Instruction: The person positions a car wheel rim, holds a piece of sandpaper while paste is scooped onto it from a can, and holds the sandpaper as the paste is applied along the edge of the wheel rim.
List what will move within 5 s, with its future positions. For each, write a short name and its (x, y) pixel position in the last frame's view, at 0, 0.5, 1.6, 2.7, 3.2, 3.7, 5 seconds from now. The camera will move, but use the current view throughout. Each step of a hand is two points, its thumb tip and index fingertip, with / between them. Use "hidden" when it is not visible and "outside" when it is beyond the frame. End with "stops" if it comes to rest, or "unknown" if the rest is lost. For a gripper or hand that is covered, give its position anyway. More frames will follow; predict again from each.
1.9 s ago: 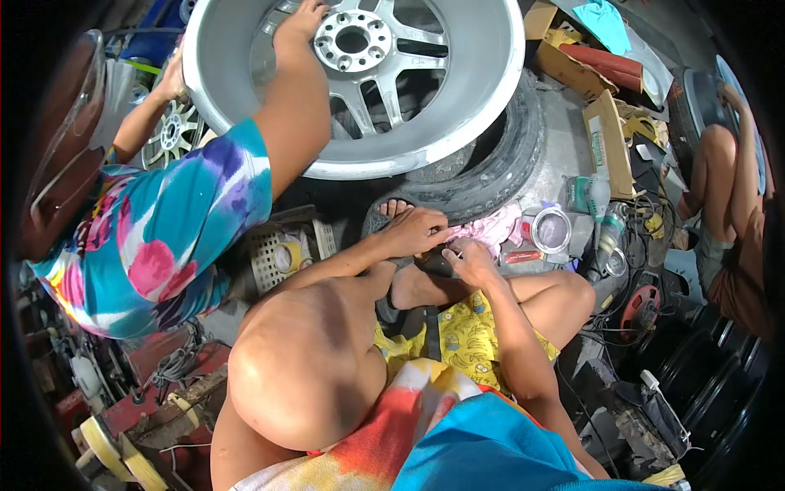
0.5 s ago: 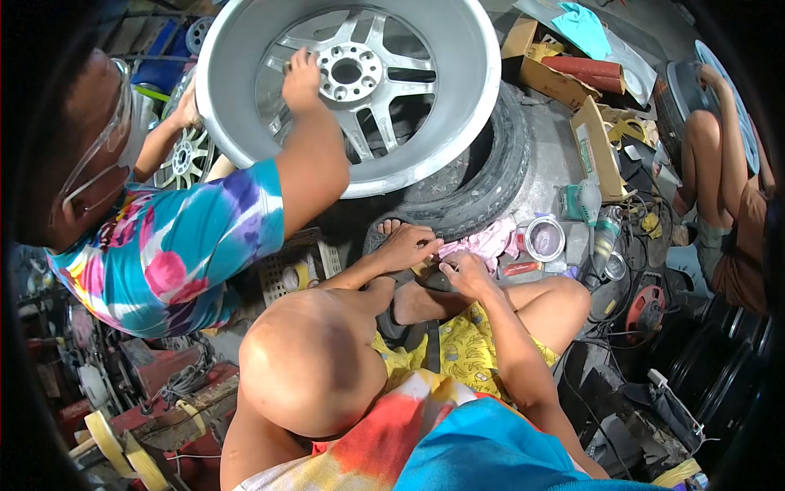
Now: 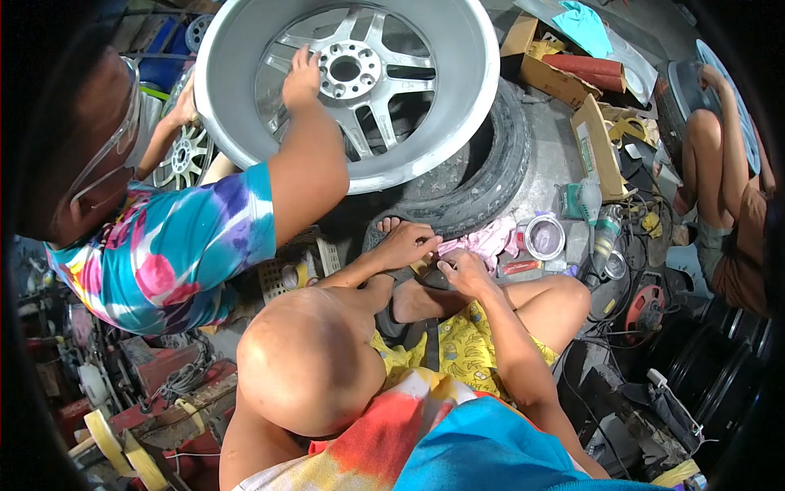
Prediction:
yellow sandpaper piece: (420, 261) (420, 261) (420, 261) (420, 261) (420, 261) (420, 261) (448, 266)
thin metal putty blade: (438, 259) (438, 259) (439, 262) hidden hidden hidden (558, 232)
left hand: (440, 238)/(432, 244) (439, 240)/(433, 243) (433, 234)/(430, 246) (439, 242)/(433, 246) (437, 239)/(433, 240) (436, 227)/(430, 234) (454, 265)/(451, 262)
right hand: (442, 261)/(444, 257) (440, 262)/(445, 257) (442, 263)/(442, 259) (459, 272)/(460, 267) (520, 233)/(522, 229) (451, 262)/(450, 254) (553, 243)/(558, 240)

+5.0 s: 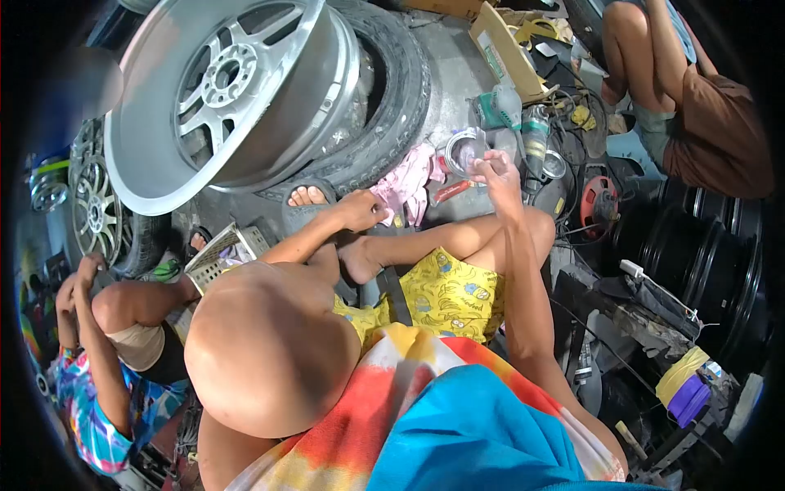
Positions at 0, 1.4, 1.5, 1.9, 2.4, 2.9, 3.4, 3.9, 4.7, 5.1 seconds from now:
yellow sandpaper piece: (378, 212) (392, 190) (390, 192) (391, 204) (373, 182) (370, 179) (370, 181) (371, 178) (365, 174) (416, 212)
thin metal putty blade: (481, 145) (422, 175) (414, 176) (404, 178) (396, 188) (384, 198) (379, 197) (370, 205) (374, 206) (433, 173)
left hand: (381, 211)/(377, 208) (377, 184)/(383, 178) (376, 186)/(382, 179) (376, 198)/(384, 192) (358, 175)/(363, 177) (350, 169)/(359, 170) (351, 172)/(361, 172) (351, 170)/(362, 171) (345, 168)/(356, 169) (401, 194)/(404, 201)
right hand: (479, 158)/(483, 154) (427, 186)/(429, 180) (419, 188)/(423, 182) (409, 191)/(414, 187) (411, 198)/(409, 183) (400, 205)/(395, 189) (393, 206)/(387, 193) (388, 211)/(381, 197) (396, 210)/(389, 197) (440, 182)/(439, 175)

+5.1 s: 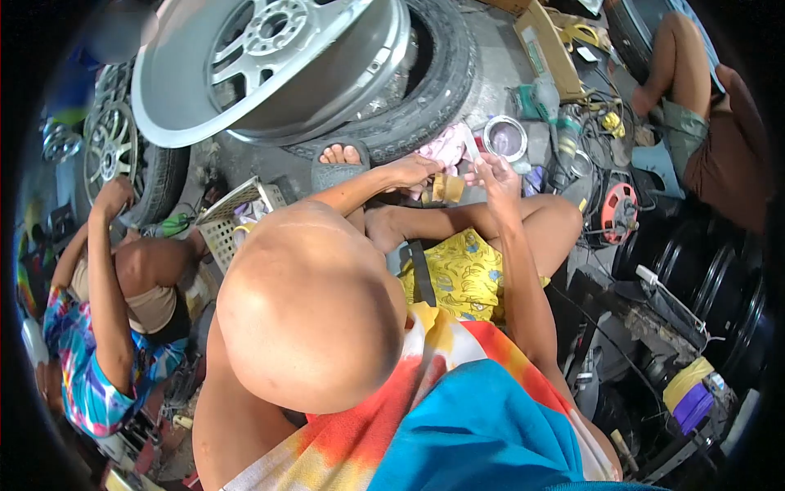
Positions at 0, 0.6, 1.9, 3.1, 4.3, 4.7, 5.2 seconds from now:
yellow sandpaper piece: (445, 189) (455, 183) hidden (448, 162) (435, 134) (427, 133) (417, 124)
thin metal putty blade: (472, 149) (448, 168) (522, 149) (507, 142) (450, 153) (439, 162) (526, 154)
left hand: (435, 167)/(436, 175) (423, 174)/(404, 173) (450, 184)/(445, 182) (437, 152)/(439, 154) (426, 111)/(435, 126) (420, 111)/(426, 124) (408, 100)/(417, 111)
right hand: (479, 158)/(477, 152) (458, 174)/(461, 176) (534, 151)/(536, 144) (522, 136)/(522, 132) (465, 175)/(468, 160) (456, 186)/(457, 165) (534, 162)/(532, 151)

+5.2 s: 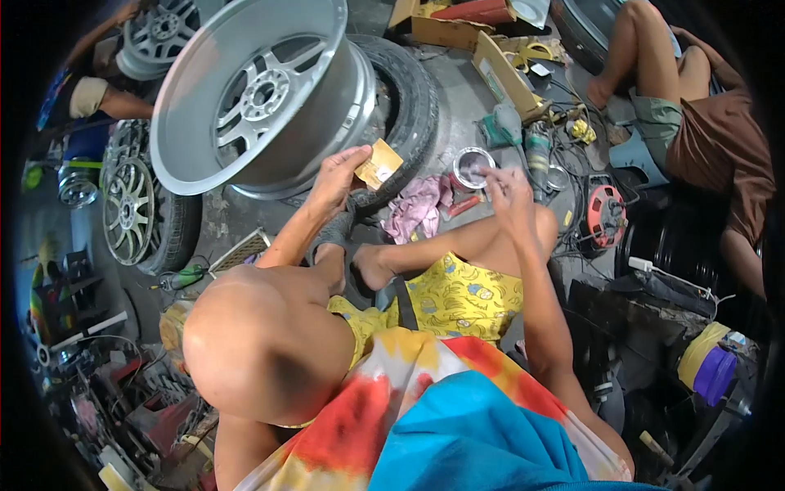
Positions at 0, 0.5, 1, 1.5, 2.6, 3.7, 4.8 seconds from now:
yellow sandpaper piece: (379, 163) (372, 171) (379, 173) (409, 159) (378, 142) (384, 189) (368, 168)
thin metal putty blade: (481, 172) (475, 171) (471, 170) (465, 151) (436, 184) hidden (445, 165)
small red hardener tube: (464, 205) (464, 205) (464, 205) (464, 205) hidden (437, 188) (356, 142)
left hand: (367, 144)/(378, 153) (364, 153)/(372, 163) (369, 154)/(377, 164) (400, 140)/(406, 154) (368, 131)/(379, 135) (374, 173)/(381, 178) (356, 151)/(374, 150)
right hand: (490, 177)/(487, 168) (479, 159)/(479, 161) (480, 162)/(476, 160) (494, 152)/(489, 147) (449, 191)/(446, 182) (433, 195)/(445, 189) (433, 182)/(435, 169)

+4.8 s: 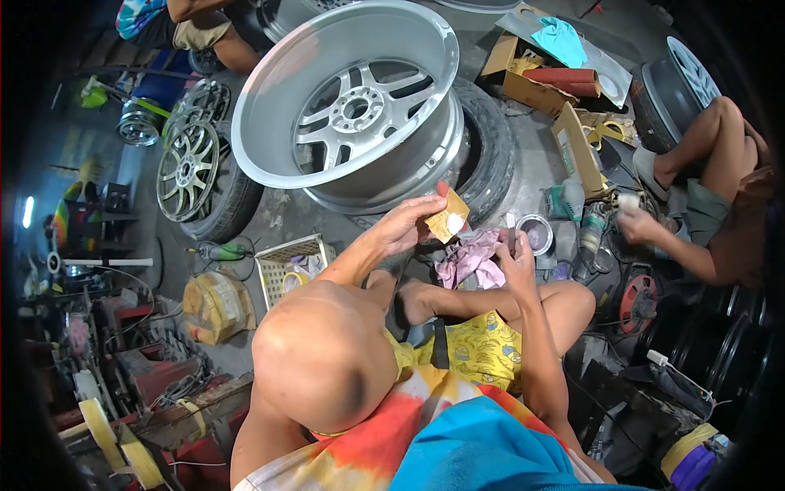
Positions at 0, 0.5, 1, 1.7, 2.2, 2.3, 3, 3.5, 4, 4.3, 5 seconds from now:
yellow sandpaper piece: (446, 216) (442, 234) (442, 238) (445, 241) (441, 241) (442, 241) (446, 264) (451, 273) (464, 273) (483, 266) hidden
thin metal putty blade: (512, 230) (494, 224) (480, 231) (481, 233) (477, 238) (477, 238) (473, 247) hidden hidden hidden hidden
small red hardener tube: (443, 190) (429, 198) (429, 203) (432, 206) (429, 207) (429, 207) (444, 230) (450, 247) (463, 248) (467, 248) hidden
left hand: (441, 198)/(455, 201) (441, 215)/(443, 222) (442, 223)/(442, 227) (445, 225)/(443, 230) (440, 225)/(439, 230) (441, 225)/(440, 230) (449, 247)/(449, 249) (455, 258)/(448, 268) (469, 256)/(457, 267) (473, 245)/(465, 267) (282, 287)/(297, 291)
right hand: (497, 242)/(502, 231) (499, 235)/(495, 228) (492, 240)/(490, 232) (494, 243)/(492, 236) (491, 247)/(489, 240) (489, 246)/(487, 240) (480, 233)/(477, 238) (471, 258)/(471, 263) (476, 264)/(478, 265) (493, 258)/(495, 259) (544, 230)/(548, 234)

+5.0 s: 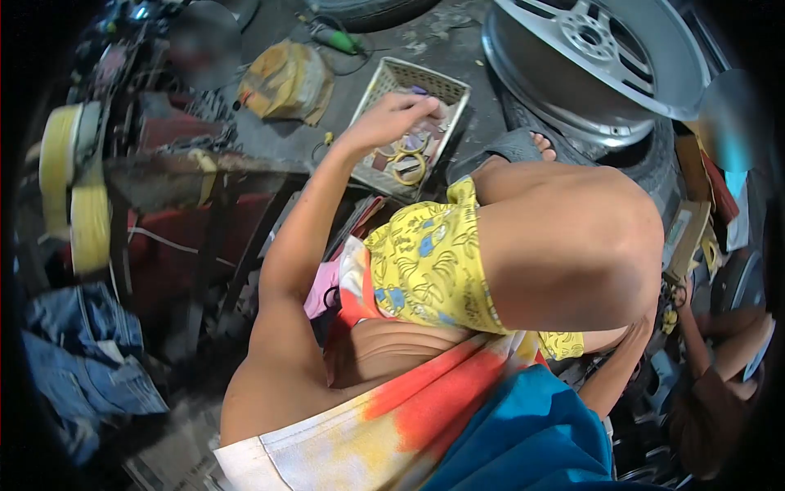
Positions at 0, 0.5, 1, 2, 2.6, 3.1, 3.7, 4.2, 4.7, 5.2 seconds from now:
yellow sandpaper piece: hidden hidden hidden hidden (633, 226) (614, 223) (615, 222) (614, 235) (624, 244) (638, 243)
small white paper scrap: hidden hidden hidden hidden (446, 114) (434, 49) (513, 80) (695, 237) hidden hidden
left hand: (438, 104)/(440, 119) (376, 236)/(380, 230) (371, 240)/(367, 222) (435, 119)/(425, 117) (454, 108)/(445, 111) (446, 63)/(438, 59) (513, 90)/(514, 85) (707, 231)/(709, 229) (732, 254)/(730, 247) (665, 200)/(651, 206)
right hand: (641, 264)/(640, 269) (646, 243)/(642, 238) (647, 231)/(642, 226) (649, 235)/(639, 233) (643, 239)/(641, 243) (633, 239)/(627, 236) (627, 234)/(623, 232) (623, 247)/(617, 249) (632, 257)/(625, 258) (646, 263)/(641, 262)

